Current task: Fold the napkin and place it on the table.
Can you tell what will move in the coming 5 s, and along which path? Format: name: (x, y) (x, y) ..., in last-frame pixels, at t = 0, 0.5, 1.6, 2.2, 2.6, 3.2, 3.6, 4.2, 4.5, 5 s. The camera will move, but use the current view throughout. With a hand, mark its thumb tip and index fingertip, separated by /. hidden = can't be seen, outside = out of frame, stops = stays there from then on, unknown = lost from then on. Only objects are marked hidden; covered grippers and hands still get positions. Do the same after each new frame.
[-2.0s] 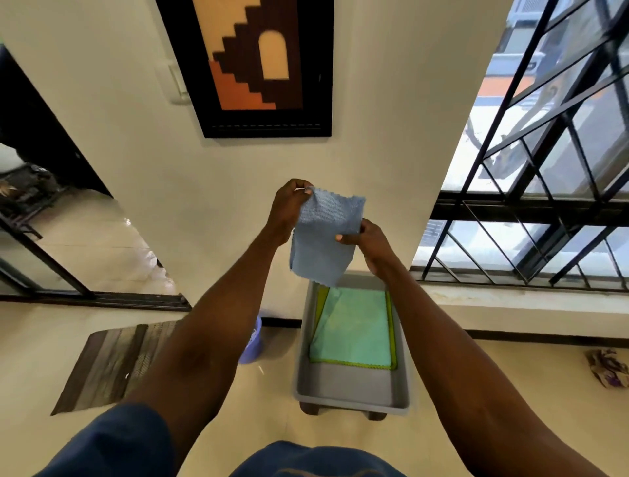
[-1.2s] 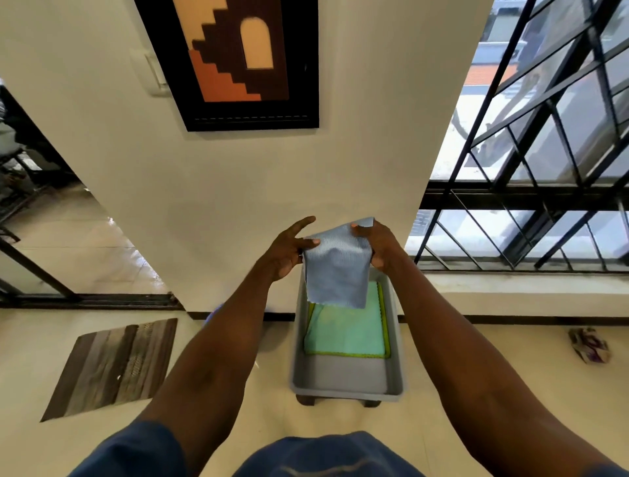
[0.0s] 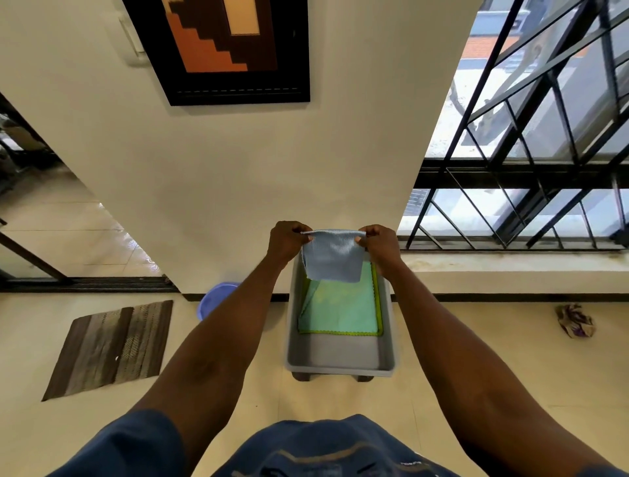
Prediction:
light blue napkin: (333, 256) (340, 245) (365, 257) (409, 277) (459, 323) outside outside outside hidden hidden
left hand: (308, 240)/(309, 235) (313, 216)/(314, 220) (330, 251)/(339, 250) (399, 263)/(400, 266) (444, 322)/(451, 320) outside outside outside unknown
right hand: (358, 243)/(358, 237) (367, 213)/(368, 228) (386, 262)/(381, 253) (427, 267)/(433, 256) (454, 317)/(449, 319) outside outside outside unknown

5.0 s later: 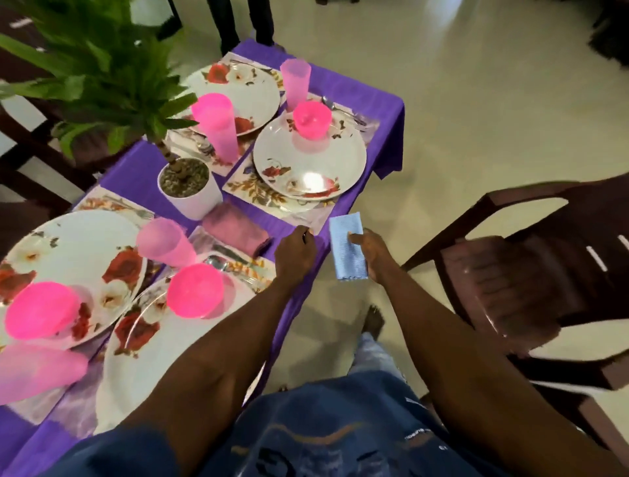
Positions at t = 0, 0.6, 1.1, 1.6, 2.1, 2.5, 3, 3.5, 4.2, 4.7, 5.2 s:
light blue napkin: (347, 246) (378, 129) (344, 87) (336, 87) (338, 92) (337, 93) (336, 93) (333, 90) (333, 90) hidden hidden
left hand: (305, 231)/(306, 238) (350, 114)/(351, 119) (338, 77)/(339, 85) (331, 84)/(333, 91) (331, 89)/(334, 96) (333, 89)/(331, 97) (340, 87)/(335, 95) (348, 98)/(345, 108) (367, 293)/(367, 296) (374, 402)/(369, 406) outside
right hand: (345, 236)/(344, 234) (380, 121)/(379, 120) (347, 77)/(341, 81) (341, 73)/(336, 71) (341, 76)/(336, 70) (341, 81)/(324, 70) (344, 90)/(328, 80) (349, 102)/(345, 100) (348, 262)/(349, 263) (341, 383)/(333, 390) outside

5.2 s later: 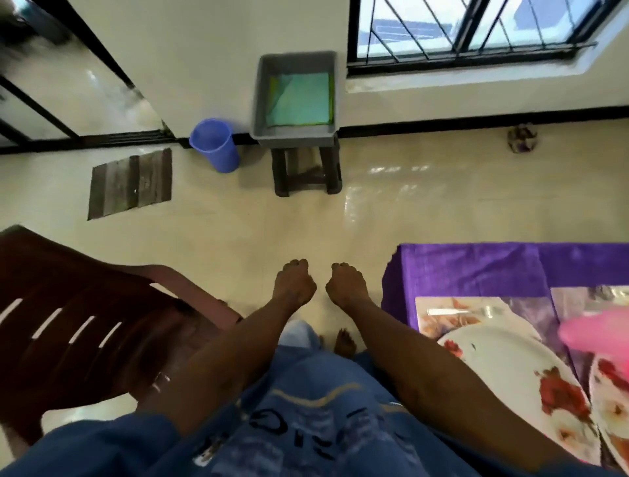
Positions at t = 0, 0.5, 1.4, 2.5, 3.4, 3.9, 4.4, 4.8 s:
mint green napkin: (300, 99) (300, 99) (300, 99) (303, 97) (291, 70) (270, 32) outside outside
left hand: (307, 278)/(304, 269) (266, 161)/(264, 162) (276, 93)/(273, 97) (278, 107)/(275, 111) (273, 58)/(276, 57) outside outside outside
right hand: (336, 281)/(336, 275) (312, 161)/(313, 161) (311, 86)/(312, 87) (320, 115)/(329, 112) (288, 94)/(299, 84) (301, 16)/(301, 16) outside outside

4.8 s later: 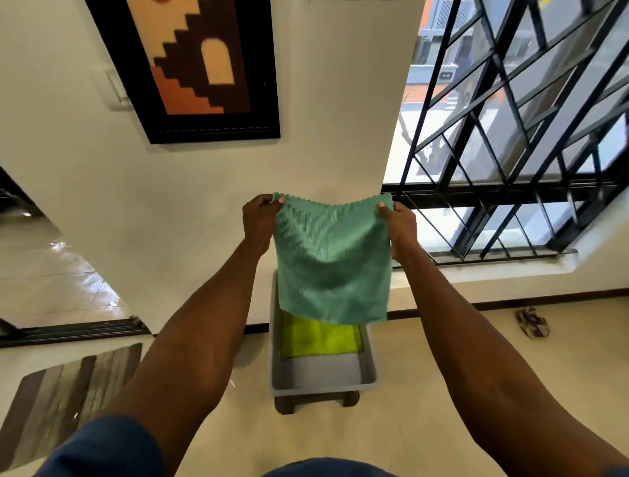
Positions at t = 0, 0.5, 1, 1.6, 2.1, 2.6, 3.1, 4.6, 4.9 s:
mint green napkin: (333, 261) (326, 231) (326, 246) (315, 323) (318, 318) (314, 308) (299, 297) (286, 284) (290, 295)
left hand: (283, 200)/(280, 207) (276, 191)/(277, 199) (272, 186)/(271, 193) (274, 276)/(285, 300) (282, 305)/(280, 298) (268, 295)/(270, 284) (259, 282)/(255, 276) (236, 275)/(237, 266) (238, 279)/(237, 272)
right hand: (378, 205)/(378, 212) (391, 206)/(384, 209) (391, 194)/(390, 197) (355, 302)/(347, 309) (363, 297)/(353, 288) (360, 285)/(361, 279) (354, 288)/(355, 281) (332, 246)/(331, 260) (331, 272)/(332, 258)

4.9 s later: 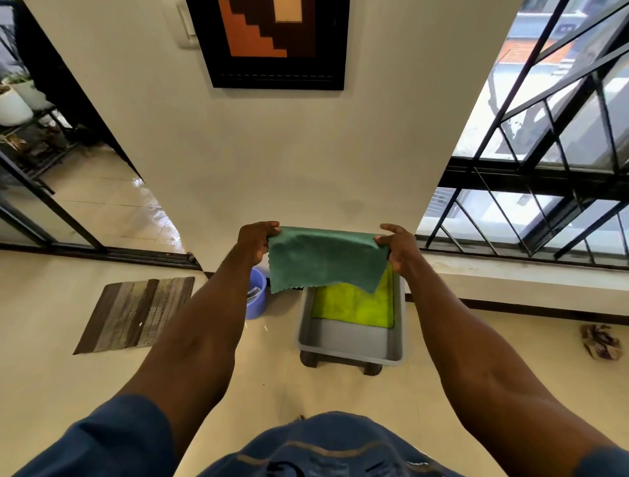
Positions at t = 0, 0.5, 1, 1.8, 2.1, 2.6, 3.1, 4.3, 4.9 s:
mint green napkin: (327, 259) (342, 244) (346, 241) (347, 287) (348, 294) (349, 303) (349, 297) (351, 265) (344, 256)
left hand: (279, 235)/(279, 227) (290, 226)/(288, 220) (293, 221)/(290, 219) (298, 257)/(299, 260) (310, 282)/(307, 283) (340, 291)/(338, 291) (343, 291)/(346, 292) (353, 246)/(344, 242) (343, 241)/(347, 228)
right hand: (373, 243)/(377, 229) (395, 229)/(401, 219) (395, 226)/(398, 227) (393, 267)/(395, 275) (379, 293)/(385, 293) (360, 295)/(356, 294) (355, 294)/(345, 292) (355, 234)/(356, 233) (380, 248)/(379, 243)

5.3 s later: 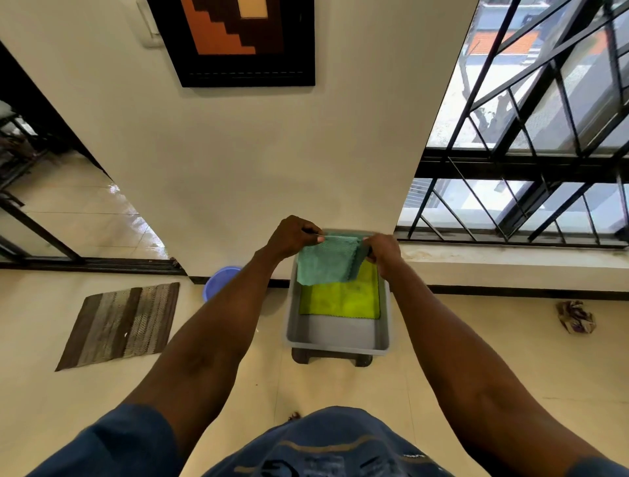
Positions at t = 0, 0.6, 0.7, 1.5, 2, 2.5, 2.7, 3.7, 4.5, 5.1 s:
mint green napkin: (330, 260) (328, 260) (327, 260) (323, 264) (336, 271) (341, 270) (342, 271) (352, 257) (453, 282) outside
left hand: (322, 240)/(320, 237) (320, 236)/(321, 234) (319, 234)/(319, 231) (301, 240)/(304, 248) (307, 272)/(314, 260) (320, 275)/(319, 273) (321, 267)/(323, 268) (317, 243)/(321, 242) (439, 306)/(457, 288) outside
right hand: (369, 246)/(364, 249) (359, 241)/(360, 245) (356, 231)/(358, 242) (331, 259)/(328, 256) (345, 264)/(339, 259) (352, 265)/(347, 261) (352, 263)/(348, 264) (385, 243)/(371, 250) (459, 290)/(452, 289) outside

